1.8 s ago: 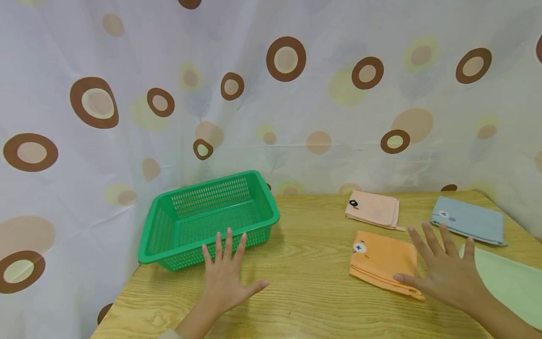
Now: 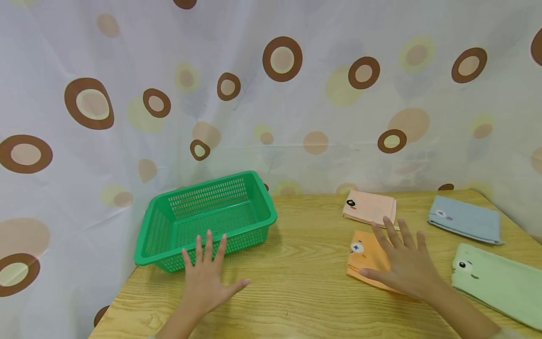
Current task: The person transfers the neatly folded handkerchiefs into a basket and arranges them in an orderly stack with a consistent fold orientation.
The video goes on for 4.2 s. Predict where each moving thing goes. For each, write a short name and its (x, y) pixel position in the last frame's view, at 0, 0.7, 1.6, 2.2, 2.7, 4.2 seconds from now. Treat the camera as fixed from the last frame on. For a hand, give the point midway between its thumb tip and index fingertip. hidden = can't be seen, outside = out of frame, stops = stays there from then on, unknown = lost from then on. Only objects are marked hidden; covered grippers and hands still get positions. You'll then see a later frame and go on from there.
right hand: (370, 240) (354, 236) (333, 230) unknown

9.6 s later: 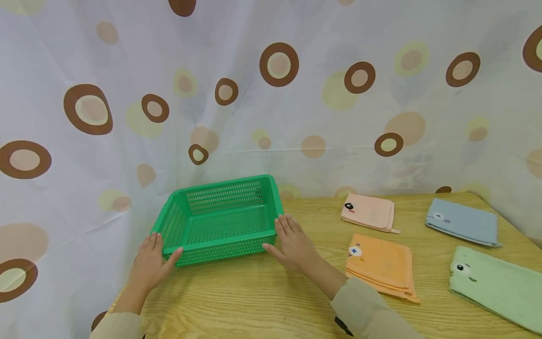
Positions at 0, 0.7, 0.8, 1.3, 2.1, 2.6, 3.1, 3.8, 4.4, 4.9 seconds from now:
green plastic basket: (219, 221) (219, 221) (219, 220) (219, 220) (222, 220) (225, 219) (227, 219) (230, 219) stops

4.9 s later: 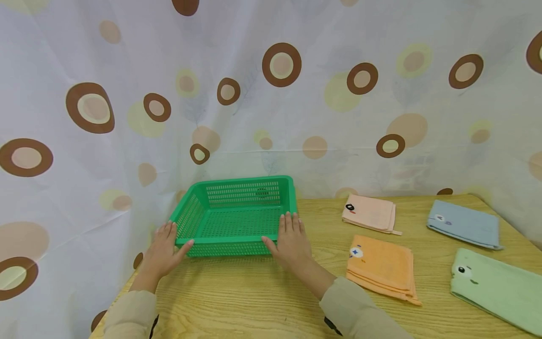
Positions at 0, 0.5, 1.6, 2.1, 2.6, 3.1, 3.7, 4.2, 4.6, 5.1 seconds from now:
green plastic basket: (235, 218) hidden (244, 217) (246, 217) stops

